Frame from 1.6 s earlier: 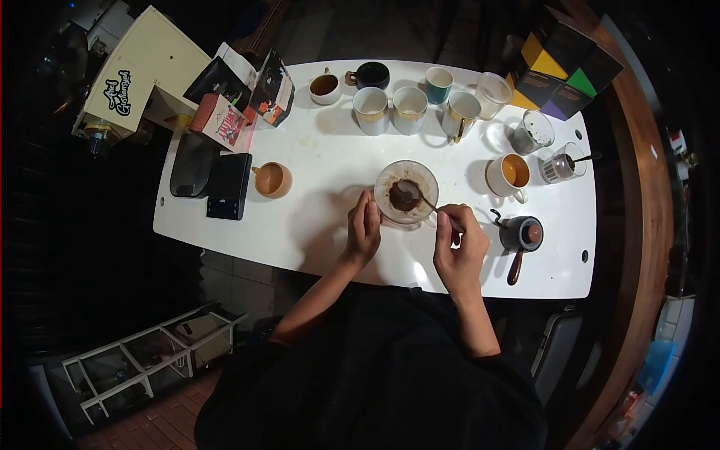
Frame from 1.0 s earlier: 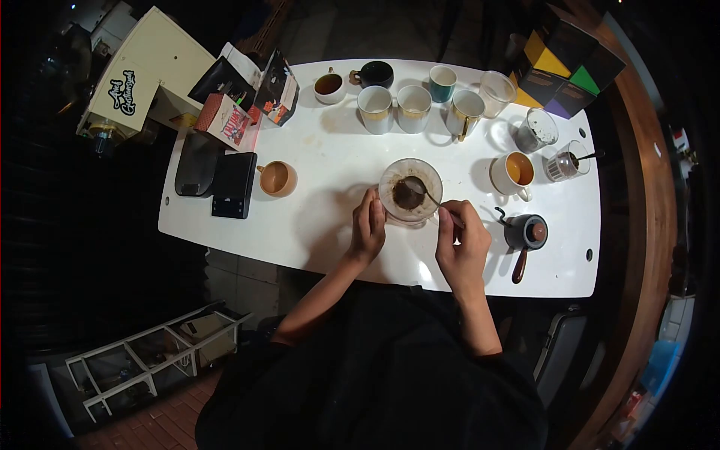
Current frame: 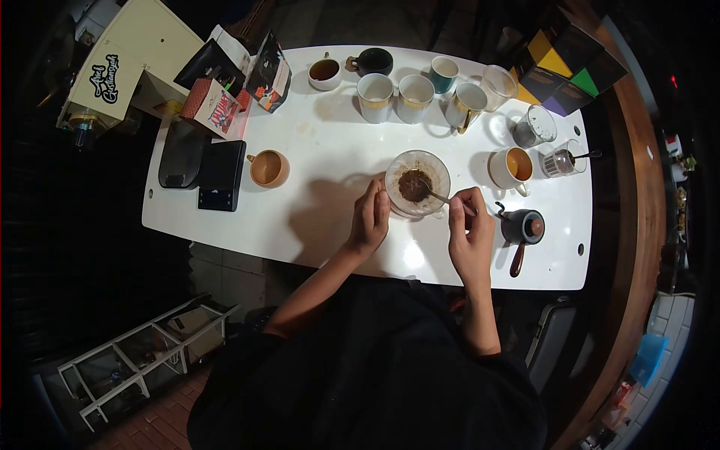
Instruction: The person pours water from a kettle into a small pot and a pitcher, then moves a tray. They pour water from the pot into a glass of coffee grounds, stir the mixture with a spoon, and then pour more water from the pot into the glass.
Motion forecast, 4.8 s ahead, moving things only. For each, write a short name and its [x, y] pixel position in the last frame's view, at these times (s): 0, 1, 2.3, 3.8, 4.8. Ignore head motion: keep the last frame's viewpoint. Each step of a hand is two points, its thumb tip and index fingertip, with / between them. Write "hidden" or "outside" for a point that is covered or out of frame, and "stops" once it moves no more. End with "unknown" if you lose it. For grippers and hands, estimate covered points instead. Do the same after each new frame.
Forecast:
right hand: [455, 199]/[457, 209] [459, 206]/[456, 212] [452, 201]/[451, 205] [440, 209]/[446, 211] [449, 206]/[452, 205]

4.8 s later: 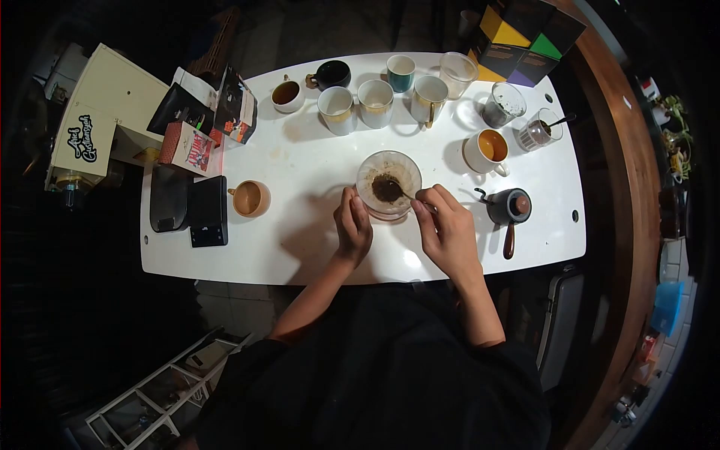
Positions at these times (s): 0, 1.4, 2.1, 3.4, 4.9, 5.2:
metal spoon: [406, 196] [408, 178] [400, 194] [405, 202] [409, 195] [406, 195]
left hand: [358, 196]/[360, 206] [359, 196]/[365, 196] [358, 196]/[363, 199] [357, 195]/[360, 208] [358, 196]/[366, 189] [357, 195]/[365, 190]
right hand: [419, 205]/[422, 203] [419, 191]/[423, 186] [411, 203]/[416, 198] [418, 219]/[421, 210] [426, 215]/[426, 207] [420, 209]/[423, 204]

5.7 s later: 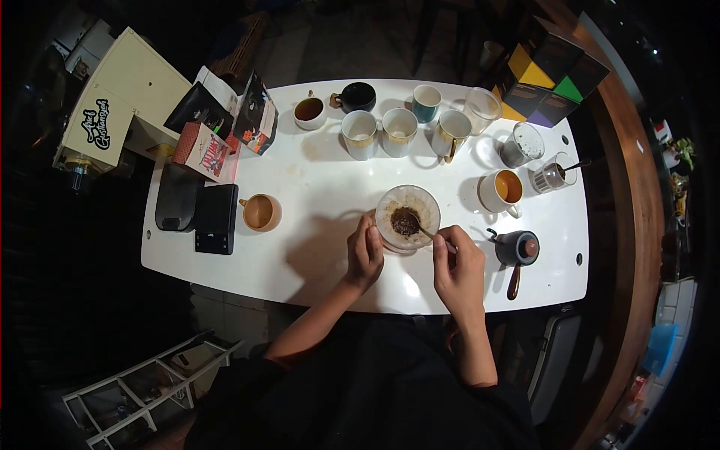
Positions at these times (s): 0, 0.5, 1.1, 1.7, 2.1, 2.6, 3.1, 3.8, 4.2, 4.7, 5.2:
metal spoon: [426, 233] [430, 233] [422, 241] [431, 234] [431, 235] [446, 246] [465, 243] [455, 239] [450, 242] [455, 236] [437, 233]
left hand: [375, 227]/[378, 231] [376, 227]/[377, 233] [376, 227]/[377, 233] [377, 224]/[381, 228] [381, 227]/[378, 234] [380, 221]/[379, 230] [374, 223]/[374, 215] [379, 222]/[377, 229] stops
right hand: [437, 239]/[443, 243] [446, 238]/[447, 244] [435, 262]/[437, 258] [445, 251]/[446, 249] [462, 250]/[461, 253] [474, 259]/[469, 262] [502, 241]/[486, 252] [487, 256]/[475, 263] [478, 257]/[469, 265] [487, 256]/[473, 262] [453, 245]/[454, 247]

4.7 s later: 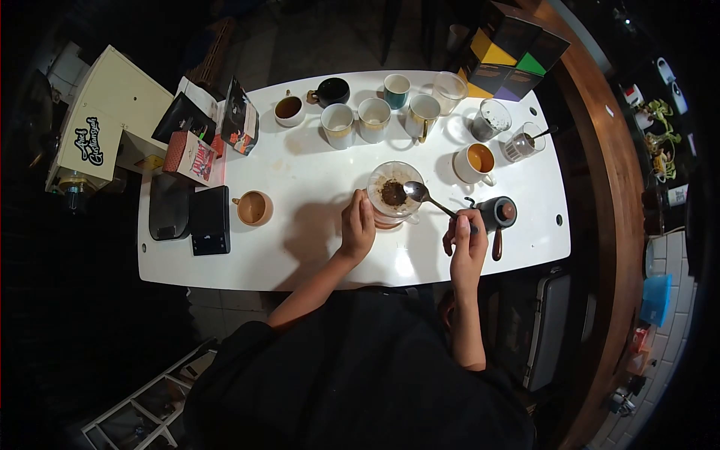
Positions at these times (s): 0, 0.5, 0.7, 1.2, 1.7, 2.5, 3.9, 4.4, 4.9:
metal spoon: [434, 202] [418, 202] [416, 202] [422, 200] [426, 202] [422, 202] [415, 200] [409, 203] [404, 202]
left hand: [366, 197]/[368, 206] [365, 197]/[368, 209] [366, 202]/[369, 213] [379, 231]/[349, 190] [395, 229]/[383, 201] [391, 229]/[379, 199] [369, 204]/[366, 215] [370, 203]/[369, 213] [371, 203]/[371, 210]
right hand: [465, 216]/[453, 224] [433, 211]/[435, 213] [431, 208]/[431, 213] [430, 206]/[437, 197] [430, 210]/[439, 201] [431, 211]/[436, 203] [423, 215]/[425, 205] [420, 214]/[421, 207] [416, 215]/[416, 208]

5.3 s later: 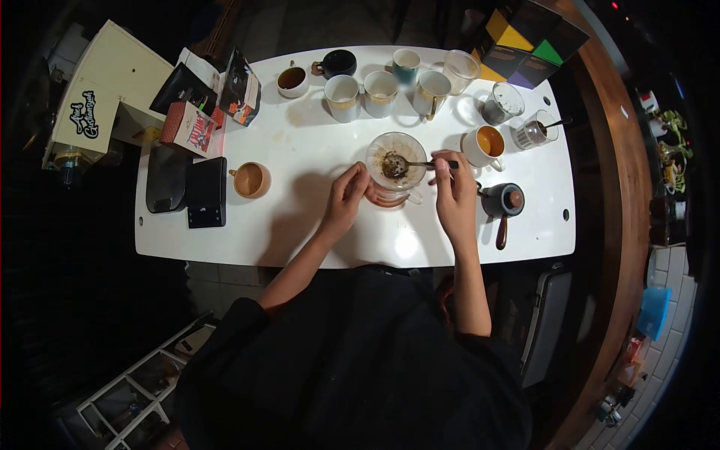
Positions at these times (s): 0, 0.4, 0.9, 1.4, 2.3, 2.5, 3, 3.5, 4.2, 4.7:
metal spoon: [421, 164] [424, 157] [433, 126] [431, 159] [427, 170] stops
clear coffee dripper with filter and grounds: [396, 162] [396, 156] [396, 124] [403, 156] [397, 166] stops
small black gooseneck pot with wooden handle: [503, 200] [503, 200] [503, 200] [503, 200] [503, 200] [503, 200] [503, 199] [512, 200] [506, 143] [489, 122]
left hand: [367, 172]/[372, 186] [363, 168]/[366, 185] [352, 133]/[355, 160] [366, 162]/[364, 182] [364, 172]/[362, 188] [363, 171]/[362, 187] [364, 172]/[365, 186] [365, 169]/[368, 187] [367, 177]/[375, 173] [368, 175]/[378, 172]
right hand: [440, 161]/[435, 162] [449, 147]/[433, 154] [467, 112]/[449, 113] [456, 149]/[443, 157] [435, 175]/[434, 177] [475, 205]/[481, 206] [505, 215]/[491, 219] [513, 220]/[501, 233] [512, 173]/[499, 199] [495, 154]/[484, 181]

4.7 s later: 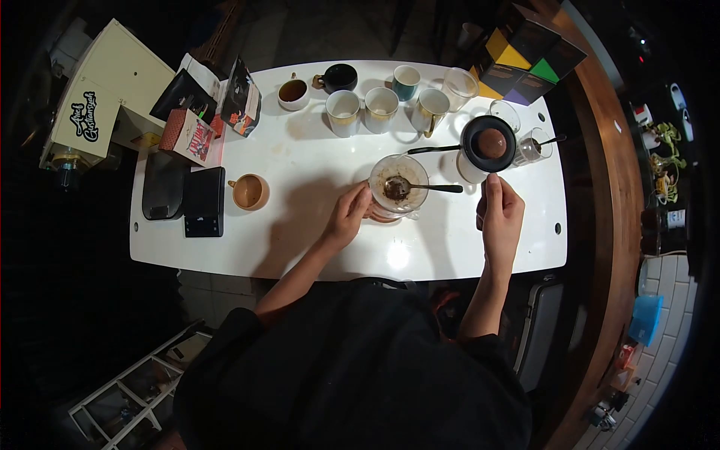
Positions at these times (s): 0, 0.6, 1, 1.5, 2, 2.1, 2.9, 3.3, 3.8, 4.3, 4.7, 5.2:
small black gooseneck pot with wooden handle: [488, 144] [484, 158] [500, 174] [511, 178] [507, 178] [505, 177] [498, 159] [499, 146] [485, 139] [496, 155] [496, 164] [489, 169]
left hand: [369, 192]/[378, 189] [369, 191]/[371, 205] [368, 192]/[375, 195] [368, 192]/[375, 195] [367, 189]/[369, 203] [368, 191]/[373, 195] [369, 192]/[374, 196] [369, 191]/[374, 198] [369, 191]/[375, 195] [369, 190]/[374, 198] [369, 191]/[373, 200] [369, 190]/[368, 203]
right hand: [493, 175]/[482, 201] [491, 188]/[481, 213] [505, 203]/[496, 231] [516, 207]/[508, 233] [513, 208]/[505, 236] [510, 207]/[504, 236] [504, 186]/[500, 216] [507, 174]/[503, 203] [493, 166]/[487, 189] [504, 181]/[500, 207] [504, 191]/[502, 216] [501, 193]/[498, 217]

